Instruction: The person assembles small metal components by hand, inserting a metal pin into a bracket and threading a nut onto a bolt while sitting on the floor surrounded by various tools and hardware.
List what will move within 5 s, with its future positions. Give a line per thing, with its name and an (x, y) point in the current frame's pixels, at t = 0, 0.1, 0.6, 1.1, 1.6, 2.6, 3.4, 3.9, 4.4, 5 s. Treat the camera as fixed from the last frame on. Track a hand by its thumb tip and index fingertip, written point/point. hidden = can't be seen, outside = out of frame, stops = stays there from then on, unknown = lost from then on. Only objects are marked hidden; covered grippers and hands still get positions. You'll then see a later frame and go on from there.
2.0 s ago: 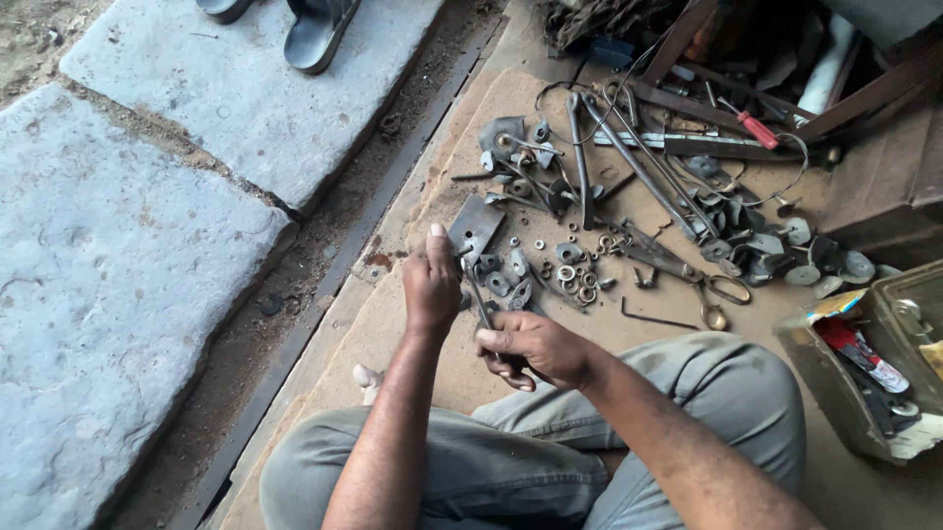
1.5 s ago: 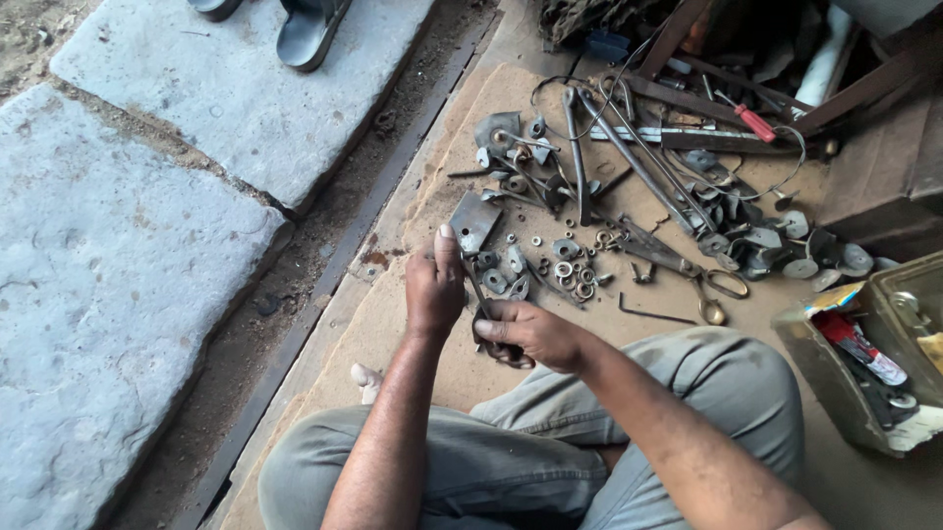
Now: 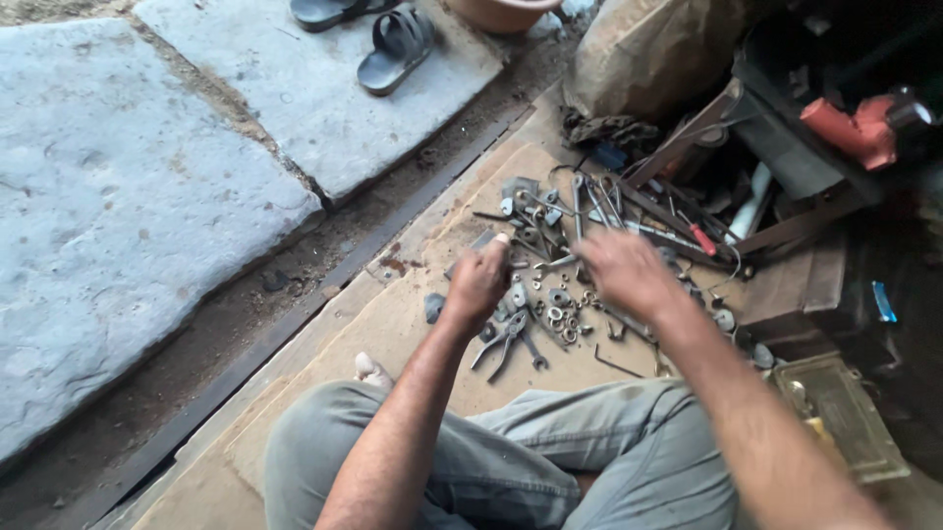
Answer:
slim steel spanner: (564, 261) (561, 278) (512, 305) (514, 305) (517, 309) (560, 264) (501, 298) (504, 309) (543, 277) (528, 311)
small metal bracket with bolt and nut: (511, 266) (501, 260) (507, 264) (510, 263) (513, 270) (499, 253) (501, 257) (506, 268) (526, 281) (503, 265)
left hand: (502, 243)/(505, 279) (489, 236)/(499, 268) (493, 235)/(500, 270) (499, 233)/(501, 272) (507, 236)/(506, 273) (490, 235)/(493, 267) (488, 232)/(506, 255) (501, 238)/(502, 269) (531, 274)/(524, 306) (491, 239)/(496, 269)
right hand: (591, 257)/(573, 251) (562, 297)/(559, 301) (506, 332)/(502, 350) (504, 332)/(505, 347) (511, 337)/(507, 348) (560, 284)/(559, 272) (510, 314)/(491, 326) (494, 347)/(488, 339) (571, 269)/(542, 263) (521, 337)/(509, 344)

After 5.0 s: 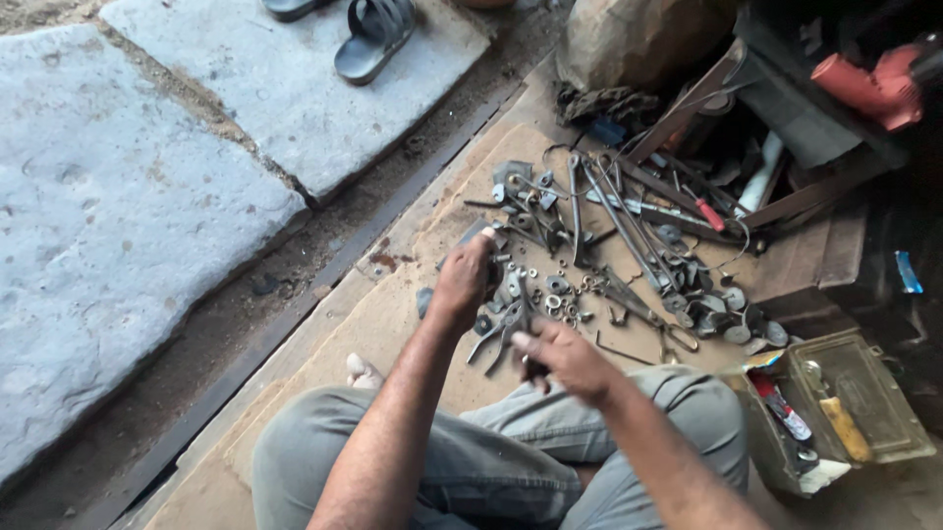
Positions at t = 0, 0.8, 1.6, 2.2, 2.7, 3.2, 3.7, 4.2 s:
slim steel spanner: (525, 309) (501, 305) (564, 264) (506, 315) (511, 314) (539, 289) (500, 315) (501, 319)
small metal bracket with bolt and nut: (498, 261) (503, 264) (506, 270) (501, 270) (509, 276) (494, 265) (500, 268) (499, 280)
left hand: (485, 234)/(491, 265) (491, 233)/(492, 266) (499, 247)/(499, 277) (491, 240)/(493, 275) (502, 247)/(502, 281) (481, 240)/(483, 269) (484, 237)/(488, 273) (496, 248)/(496, 284)
right hand: (517, 337)/(506, 344) (493, 332)/(482, 342) (576, 271)/(571, 263) (499, 337)/(492, 352) (503, 344)/(499, 337) (537, 310)/(535, 306) (492, 339)/(483, 352) (488, 350)/(483, 351)

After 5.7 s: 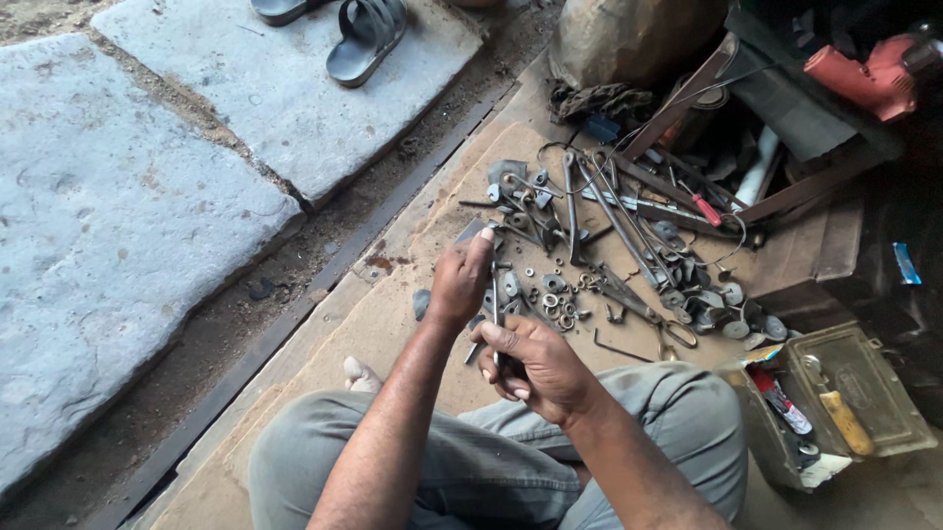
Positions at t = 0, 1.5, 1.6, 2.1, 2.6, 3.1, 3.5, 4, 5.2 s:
slim steel spanner: (495, 302) (516, 291) (521, 271) (530, 295) (535, 282) (562, 267) (560, 266) (518, 286) (507, 286)
small metal bracket with bolt and nut: (495, 265) (499, 270) (503, 273) (491, 278) (498, 289) (527, 283) (523, 282) (490, 254) (497, 257)
left hand: (484, 233)/(484, 272) (492, 233)/(491, 275) (503, 241)/(496, 281) (472, 236)/(476, 283) (486, 257)/(495, 306) (528, 297)/(524, 267) (514, 290)/(519, 273) (483, 260)/(483, 243) (503, 270)/(498, 244)
right hand: (494, 324)/(480, 340) (515, 305)/(514, 299) (532, 268)/(529, 270) (539, 313)/(531, 292) (525, 291)/(521, 290) (546, 281)/(544, 281) (544, 280)/(542, 280) (521, 301)/(506, 310) (510, 298)/(493, 308)

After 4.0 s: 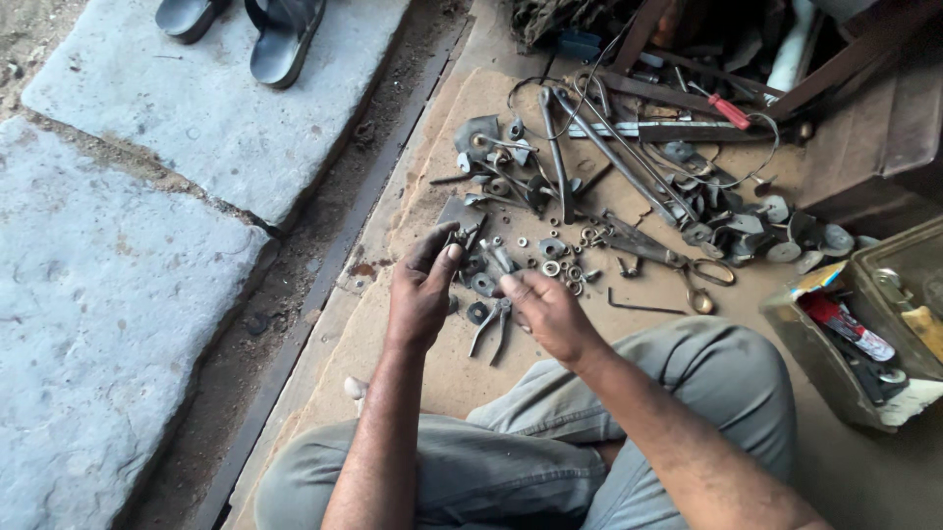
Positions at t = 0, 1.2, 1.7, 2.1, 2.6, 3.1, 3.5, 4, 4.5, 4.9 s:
slim steel spanner: (502, 265) (491, 268) (494, 275) (501, 268) (496, 272) (490, 280) (469, 285) (453, 290) (455, 282) (472, 276)
small metal bracket with bolt and nut: (464, 238) (466, 244) (457, 237) (467, 249) (466, 248) (455, 261) hidden hidden hidden (454, 272)
left hand: (455, 248)/(456, 226) (475, 257)/(465, 229) (465, 251)/(449, 219) (476, 262)/(463, 235) (464, 272)/(463, 237) (459, 262)/(443, 256) (418, 249)/(420, 256) (404, 249)/(427, 271) (414, 251)/(423, 254) (448, 253)/(471, 260)
right hand: (508, 281)/(496, 292) (495, 281)/(481, 294) (500, 293)/(489, 297) (511, 292)/(508, 266) (505, 284)/(506, 267) (492, 291)/(490, 274) (475, 295)/(474, 280) (457, 297)/(458, 281) (467, 287)/(465, 308) (476, 290)/(483, 279)

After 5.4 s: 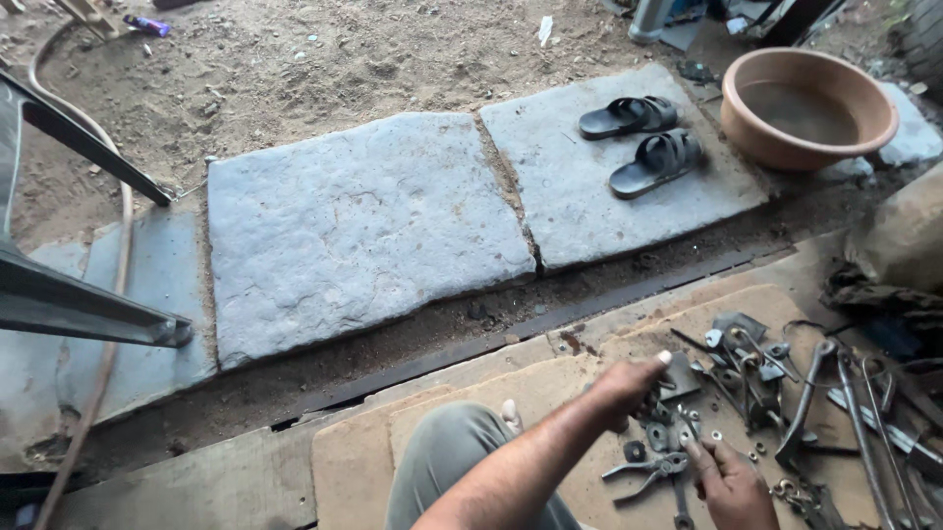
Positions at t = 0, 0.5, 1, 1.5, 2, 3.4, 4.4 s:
slim steel spanner: (691, 430) (721, 407) (743, 428) hidden hidden (716, 445) (678, 460)
small metal bracket with bolt and nut: (659, 389) (681, 414) (705, 437) (708, 408) (698, 409) hidden hidden
left hand: (668, 355)/(670, 384) (671, 412)/(678, 402) (708, 464)/(706, 428) (696, 404)/(708, 394) (691, 416)/(700, 388) (729, 390)/(719, 417) (687, 391)/(685, 404)
right hand: (695, 446)/(689, 449) (710, 420)/(700, 421) (726, 438)/(719, 432) (728, 448)/(704, 442) (711, 440)/(692, 441) (725, 439)/(709, 446) (688, 460)/(681, 448)

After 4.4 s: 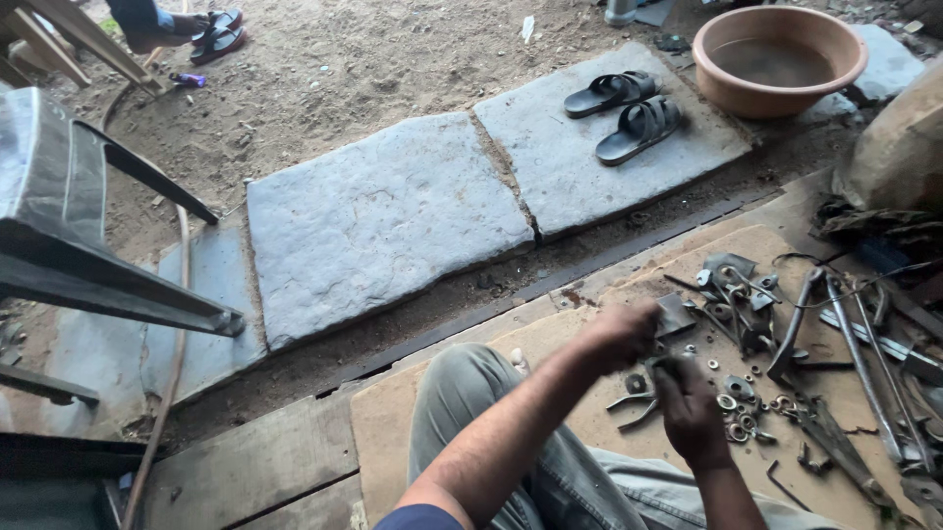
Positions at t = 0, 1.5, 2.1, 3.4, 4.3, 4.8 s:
slim steel spanner: (654, 377) hidden (701, 341) (693, 350) (672, 363) (667, 366)
small metal bracket with bolt and nut: hidden hidden (658, 348) (670, 363) (664, 332) (658, 340)
left hand: (655, 315)/(656, 328) (673, 329)/(641, 363) (662, 328)/(640, 357) (664, 371)/(671, 352) (657, 339)/(664, 325) (652, 353)/(656, 328)
right hand: (662, 375)/(657, 367) (657, 387)/(655, 379) (679, 360)/(672, 353) (682, 367)/(678, 365) (677, 374)/(666, 384) (676, 376)/(668, 385)

